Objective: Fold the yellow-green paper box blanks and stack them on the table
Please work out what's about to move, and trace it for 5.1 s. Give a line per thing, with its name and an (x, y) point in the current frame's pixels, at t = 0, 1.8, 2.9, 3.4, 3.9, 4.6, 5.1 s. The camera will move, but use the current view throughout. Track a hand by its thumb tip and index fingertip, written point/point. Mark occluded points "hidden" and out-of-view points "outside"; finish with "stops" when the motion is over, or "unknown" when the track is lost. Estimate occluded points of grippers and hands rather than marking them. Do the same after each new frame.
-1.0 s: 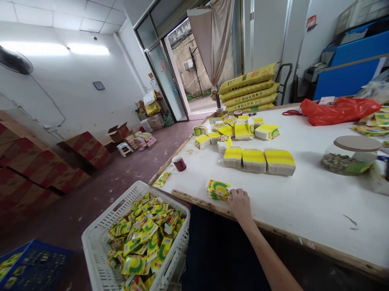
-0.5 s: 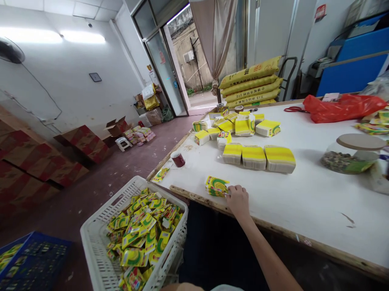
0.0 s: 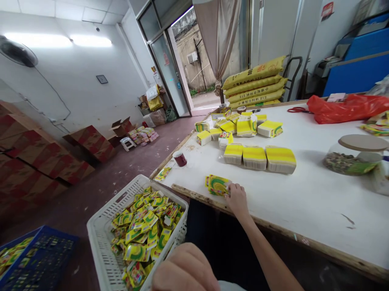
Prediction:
yellow-green paper box blank: (219, 185) (199, 225) (191, 222) (195, 224) (203, 220) (204, 221) (212, 234)
left hand: outside/(201, 260) (195, 222)/(198, 215) (171, 221)/(189, 209) (186, 219)/(192, 213) (193, 220)/(201, 212) (188, 213)/(191, 207) (221, 266)/(210, 216)
right hand: (228, 194)/(227, 190) (210, 236)/(213, 232) (200, 235)/(198, 225) (200, 232)/(196, 223) (209, 226)/(207, 223) (213, 225)/(210, 224) (222, 236)/(212, 244)

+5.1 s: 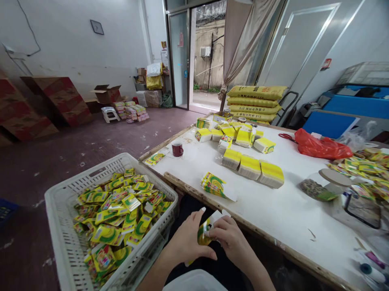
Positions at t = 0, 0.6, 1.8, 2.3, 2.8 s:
yellow-green paper box blank: (208, 229) (213, 225) (217, 236) (221, 243) (221, 240)
left hand: (215, 260)/(206, 212) (217, 248)/(209, 213) (220, 256)/(219, 228) (223, 267)/(220, 228) (225, 269)/(220, 230)
right hand: (217, 232)/(206, 239) (221, 216)/(217, 209) (216, 227)/(211, 218) (216, 229)/(212, 217) unknown

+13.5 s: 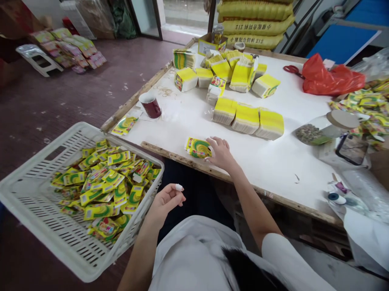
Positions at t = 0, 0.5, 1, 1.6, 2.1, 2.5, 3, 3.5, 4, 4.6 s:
yellow-green paper box blank: (201, 148) (203, 150) (168, 179) (168, 182) (178, 188) (185, 187) (190, 186) (192, 190) (188, 187) (188, 186)
left hand: (182, 194)/(182, 190) (187, 194)/(185, 191) (160, 186)/(171, 171) (153, 184)/(167, 178) (141, 182)/(150, 165) (192, 199)/(190, 176) (196, 199)/(190, 175) (196, 198)/(192, 180) (195, 195)/(192, 178) (191, 199)/(188, 176)
right hand: (205, 158)/(205, 141) (209, 156)/(210, 152) (184, 186)/(184, 180) (183, 197)/(178, 191) (199, 182)/(192, 186) (194, 187)/(193, 171) (197, 178)/(184, 172) (191, 188)/(184, 173) (186, 193)/(182, 176) (200, 189)/(192, 190)

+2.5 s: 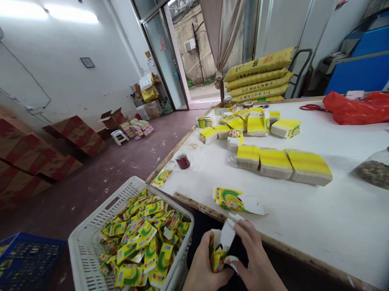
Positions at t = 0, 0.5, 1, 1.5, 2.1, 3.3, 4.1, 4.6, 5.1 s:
yellow-green paper box blank: (220, 249) (226, 248) (230, 256) (224, 249) (224, 248) hidden hidden hidden hidden
yellow-green paper box blank: (235, 200) (235, 200) (235, 200) (235, 200) (235, 200) (234, 199) (201, 244) (208, 243) (220, 243)
left hand: (230, 269)/(224, 234) (236, 270)/(223, 232) (236, 268)/(227, 240) (234, 264)/(226, 236) (229, 270)/(222, 234) (169, 227)/(180, 223) (198, 238)/(208, 236) unknown
right hand: (230, 251)/(226, 227) (231, 237)/(217, 228) (227, 251)/(217, 229) (223, 259)/(215, 233) (239, 255)/(229, 255) (243, 208)/(243, 200) (215, 275)/(219, 256) (221, 267)/(220, 251) (235, 254)/(235, 254)

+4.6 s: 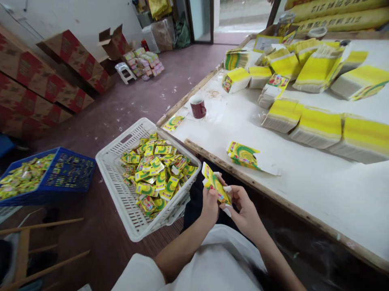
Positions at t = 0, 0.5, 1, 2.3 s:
yellow-green paper box blank: (215, 185) (227, 188) (225, 196) (230, 199)
right hand: (222, 203)/(223, 193) (237, 197)/(237, 197) (248, 200)/(237, 198) (237, 206)/(227, 193)

